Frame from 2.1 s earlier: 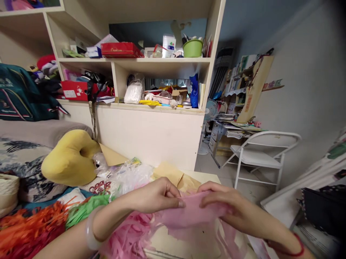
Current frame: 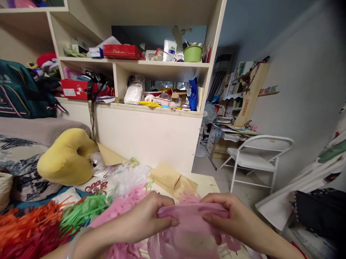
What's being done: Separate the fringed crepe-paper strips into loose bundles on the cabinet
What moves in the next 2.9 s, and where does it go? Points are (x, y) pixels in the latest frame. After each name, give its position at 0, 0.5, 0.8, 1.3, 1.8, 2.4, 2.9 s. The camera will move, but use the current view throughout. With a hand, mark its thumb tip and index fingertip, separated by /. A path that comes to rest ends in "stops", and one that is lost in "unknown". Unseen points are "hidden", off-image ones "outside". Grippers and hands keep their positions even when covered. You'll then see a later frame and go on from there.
pink fringed crepe-paper sheet: (192, 222) (195, 231) (192, 225) (191, 218) (188, 218) (189, 232) (192, 234)
left hand: (180, 222)/(169, 227) (173, 223)/(176, 235) (172, 223)/(175, 230) (181, 215)/(182, 220) (180, 219)/(180, 242) (172, 231)/(178, 250) (177, 229)/(181, 253)
right hand: (198, 216)/(198, 217) (217, 237)/outside (212, 239)/(210, 251) (201, 235)/(198, 219) (194, 221)/(188, 226) (214, 239)/outside (203, 248)/(187, 228)

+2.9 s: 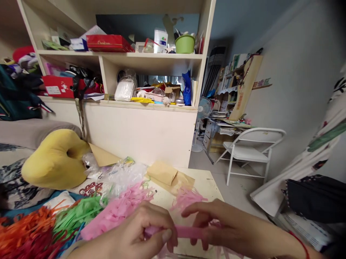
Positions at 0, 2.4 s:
pink fringed crepe-paper sheet: (188, 232) (192, 240)
left hand: (172, 229)/(177, 252) (192, 246)/(180, 247)
right hand: (198, 247)/(183, 226) (209, 247)/outside

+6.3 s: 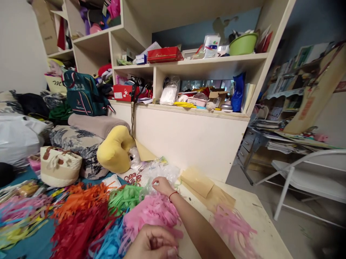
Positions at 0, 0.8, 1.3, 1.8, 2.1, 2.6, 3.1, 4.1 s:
pink fringed crepe-paper sheet: hidden (199, 235) outside outside (221, 248) (232, 242) stops
thick stack of pink fringed crepe paper: (151, 215) (151, 215) (151, 215) (151, 215) (151, 215) (152, 223) (162, 199) (173, 175)
stack of yellow fringed crepe paper: hidden hidden hidden hidden hidden (146, 256) (146, 256) (154, 238)
left hand: (173, 248)/(175, 249) (194, 239)/(205, 241) outside unknown
right hand: (151, 180)/(152, 179) (209, 238)/(199, 238) outside outside (229, 247)/outside (253, 223)/(249, 220) (213, 222)/(208, 213) (166, 214)/(163, 217)

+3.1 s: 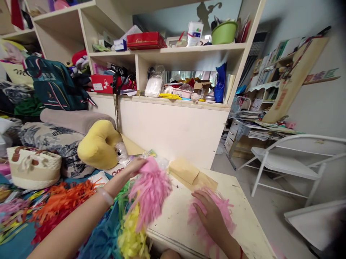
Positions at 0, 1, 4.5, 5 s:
thick stack of pink fringed crepe paper: (151, 189) (165, 169) stops
stack of yellow fringed crepe paper: (132, 234) (141, 223) (142, 192) (142, 192)
left hand: (151, 163)/(151, 164) (132, 210)/(131, 217) outside outside
right hand: (196, 203)/(192, 196) (154, 201)/(152, 204) unknown

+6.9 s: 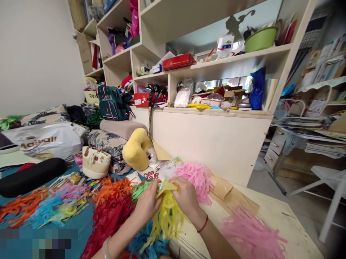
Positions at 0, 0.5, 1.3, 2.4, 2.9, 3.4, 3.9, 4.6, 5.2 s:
stack of yellow fringed crepe paper: (167, 216) (157, 223) (172, 233) stops
yellow fringed crepe-paper sheet: (168, 189) (188, 179) (183, 162) (194, 199) (213, 227) (211, 243) (211, 246) (220, 233) outside
left hand: (161, 194)/(163, 184) (144, 215)/(152, 197) (182, 161)/(182, 153) (184, 191)/(188, 184) (211, 216)/(206, 216) (217, 233)/(192, 226) (217, 250)/(197, 236) (211, 238)/(201, 224) (209, 251)/outside
right hand: (176, 188)/(167, 184) (206, 158)/(203, 161) (193, 156)/(191, 154) (215, 199)/(210, 183) (230, 211)/(216, 210) (217, 231)/(208, 217) (216, 249)/(221, 239) (234, 239)/(239, 237) outside

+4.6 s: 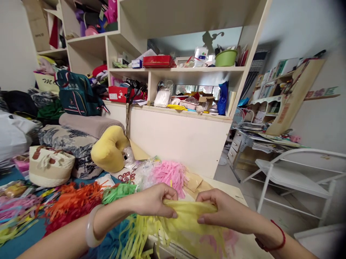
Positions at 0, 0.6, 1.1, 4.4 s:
yellow fringed crepe-paper sheet: (188, 217) (200, 242) (203, 243) (202, 256)
left hand: (180, 223)/(173, 213) (176, 232)/(179, 244) (179, 238)/(182, 253) outside
right hand: (198, 220)/(202, 217) (225, 255)/outside outside outside

